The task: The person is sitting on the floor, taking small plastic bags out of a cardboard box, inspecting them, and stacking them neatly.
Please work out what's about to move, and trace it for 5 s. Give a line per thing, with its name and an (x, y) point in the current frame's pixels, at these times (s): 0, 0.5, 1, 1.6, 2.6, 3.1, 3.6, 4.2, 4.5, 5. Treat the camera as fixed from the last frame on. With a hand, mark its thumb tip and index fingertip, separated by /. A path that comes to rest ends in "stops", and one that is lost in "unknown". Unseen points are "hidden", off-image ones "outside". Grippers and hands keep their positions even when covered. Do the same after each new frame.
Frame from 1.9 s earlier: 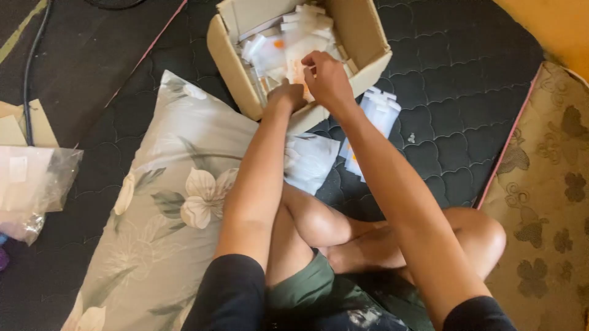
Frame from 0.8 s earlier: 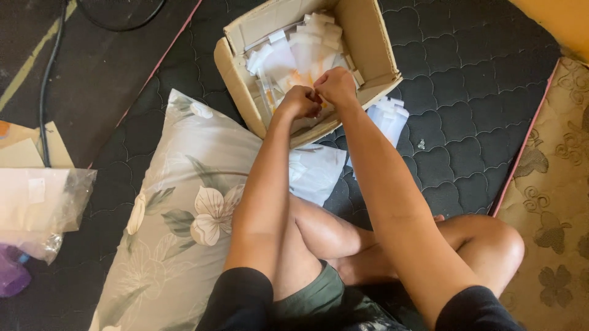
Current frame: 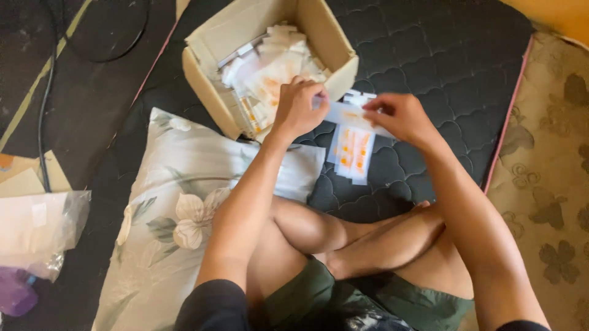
narrow translucent plastic bag with orange print: (354, 117) (393, 159) (377, 159) (370, 135) (371, 128) (373, 157) (369, 151) (374, 156) (393, 167) (366, 174)
left hand: (327, 103)/(324, 104) (376, 157)/(381, 142) (365, 157)/(367, 156) (339, 122)/(342, 118) (330, 114)/(330, 112) (333, 144)/(334, 142) (327, 136)/(327, 135) (331, 156)/(329, 153) (359, 180)/(358, 174) (355, 145)/(353, 149)
right hand: (370, 117)/(367, 108) (400, 156)/(394, 148) (375, 164)/(372, 150) (396, 138)/(398, 134) (414, 135)/(416, 133) (418, 164)/(417, 161) (412, 160)/(411, 157) (408, 154)/(411, 149) (412, 144)/(411, 139) (363, 176)/(362, 159)

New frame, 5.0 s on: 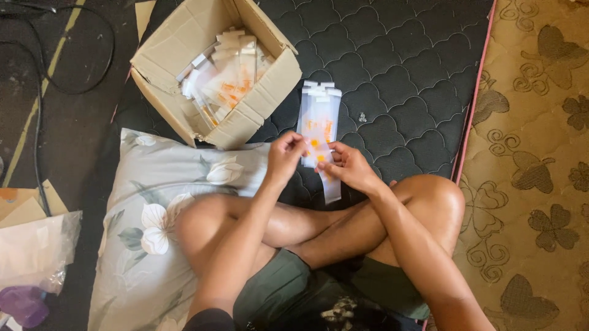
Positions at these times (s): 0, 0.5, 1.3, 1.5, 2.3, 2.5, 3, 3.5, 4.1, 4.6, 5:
narrow translucent plastic bag with orange print: (323, 165) (307, 172) (309, 176) (309, 176) (353, 131) (358, 151) (337, 130) (330, 128) (329, 130) (334, 137) (335, 159)
left hand: (308, 140)/(308, 143) (293, 130)/(293, 128) (301, 135)/(300, 133) (300, 135)/(300, 133) (308, 143)/(304, 140) (331, 162)/(327, 160) (288, 134)/(287, 136) (281, 133)/(282, 129) (277, 130)/(278, 129) (289, 149)/(287, 150) (323, 157)/(323, 151)
right hand: (320, 168)/(318, 151) (312, 205)/(304, 204) (308, 210)/(309, 212) (310, 211)/(307, 212) (350, 148)/(350, 147) (329, 152)/(330, 155) (360, 133)/(358, 133) (369, 130)/(371, 130) (361, 133)/(363, 131) (362, 133)/(364, 130) (336, 148)/(338, 143)

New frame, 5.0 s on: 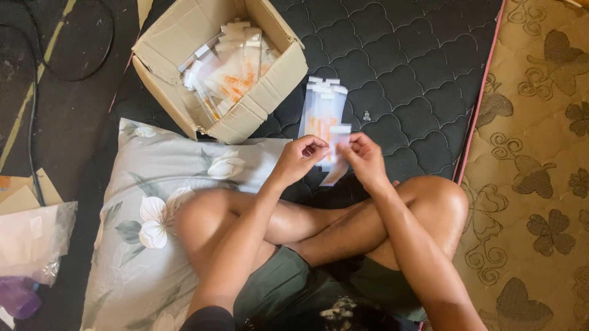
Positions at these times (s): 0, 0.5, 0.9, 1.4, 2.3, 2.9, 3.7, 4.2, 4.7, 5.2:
narrow translucent plastic bag with orange print: (339, 156) (316, 163) (314, 159) (315, 160) (328, 158) (341, 139) (314, 156) (313, 158) (314, 160) (309, 145)
left hand: (328, 153)/(328, 147) (305, 133)/(306, 135) (303, 130)/(305, 131) (305, 130)/(307, 131) (313, 142)/(310, 143) (323, 150)/(327, 148) (305, 131)/(306, 132) (307, 134)/(307, 132) (308, 135)/(308, 134) (288, 129)/(289, 118)
right hand: (341, 145)/(342, 140) (319, 173)/(321, 166) (318, 205)/(313, 198) (320, 206)/(315, 203) (334, 177)/(336, 171) (373, 132)/(341, 134) (324, 175)/(313, 180) (321, 193)/(310, 197) (320, 194)/(309, 198) (326, 179)/(325, 178)

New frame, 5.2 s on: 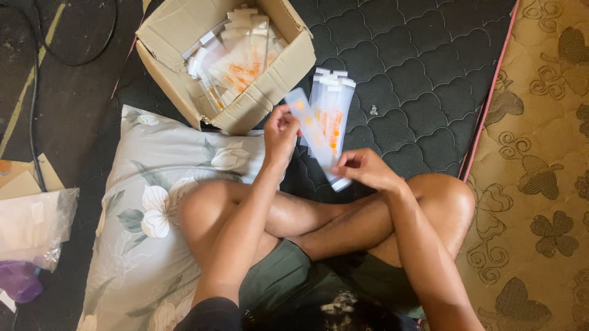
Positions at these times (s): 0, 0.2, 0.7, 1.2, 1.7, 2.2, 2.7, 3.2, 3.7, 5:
narrow translucent plastic bag with orange print: (317, 139) (323, 123) (370, 140) (356, 122) (347, 124) (345, 124) (345, 124) (365, 132) (339, 165) (325, 159)
left hand: (296, 121)/(297, 110) (289, 116)/(288, 108) (333, 146)/(338, 148) (309, 122)/(313, 134) (294, 117)/(298, 115) (292, 116)/(297, 117) (292, 116)/(297, 116) (318, 154)/(317, 158) (331, 145)/(331, 143) (317, 127)/(318, 125)
right hand: (333, 173)/(331, 173) (355, 142)/(367, 129) (341, 145)/(341, 150) (380, 126)/(376, 125) (379, 128)/(380, 130) (378, 128)/(380, 130) (377, 128)/(380, 130) (394, 123)/(393, 126) (339, 144)/(342, 145) (314, 217)/(315, 214)

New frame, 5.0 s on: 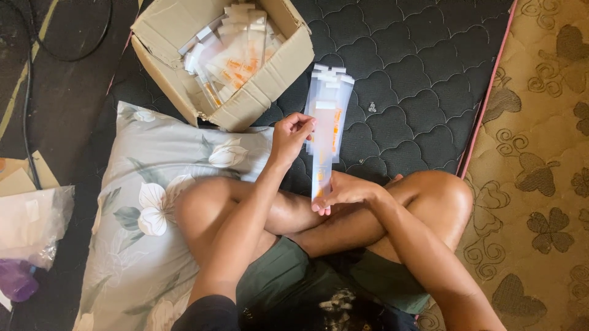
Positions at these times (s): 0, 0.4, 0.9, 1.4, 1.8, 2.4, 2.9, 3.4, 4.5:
narrow translucent plastic bag with orange print: (323, 154) (324, 155) (304, 119) (331, 129) (361, 137) (329, 116) (331, 114) (332, 114) (350, 152)
left hand: (315, 123)/(315, 121) (315, 123)/(316, 121) (280, 106)/(276, 101) (319, 130)/(316, 128) (333, 140)/(329, 139) (293, 119)/(292, 116) (289, 113)/(290, 114) (290, 112)/(291, 115) (327, 161)/(325, 159)
right hand: (312, 213)/(313, 210) (312, 215)/(314, 211) (327, 163)/(324, 161) (350, 134)/(339, 140) (345, 136)/(345, 137) (382, 120)/(383, 119) stops

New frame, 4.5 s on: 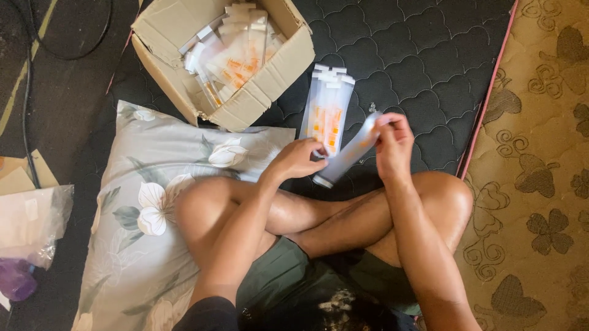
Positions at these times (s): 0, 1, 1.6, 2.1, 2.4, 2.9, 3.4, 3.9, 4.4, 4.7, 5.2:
narrow translucent plastic bag with orange print: (350, 152) (322, 161) (322, 162) (322, 162) (320, 148) (350, 146) (329, 153) (312, 143) (310, 144) (310, 146) (321, 136)
left hand: (327, 161)/(325, 158) (312, 123)/(313, 120) (315, 124)/(315, 120) (313, 122)/(313, 119) (300, 118)/(299, 114) (328, 164)/(334, 153) (325, 133)/(326, 132) (303, 115)/(304, 115) (304, 116)/(304, 115) (304, 117)/(305, 116) (315, 125)/(316, 122)
right hand: (381, 122)/(383, 121) (316, 204)/(318, 203) (312, 208)/(321, 209) (312, 207)/(321, 206) (320, 184)/(318, 175) (355, 132)/(356, 129) (363, 130)/(329, 142) (326, 158)/(314, 180) (315, 195)/(307, 200) (317, 196)/(307, 200) (322, 162)/(319, 146)

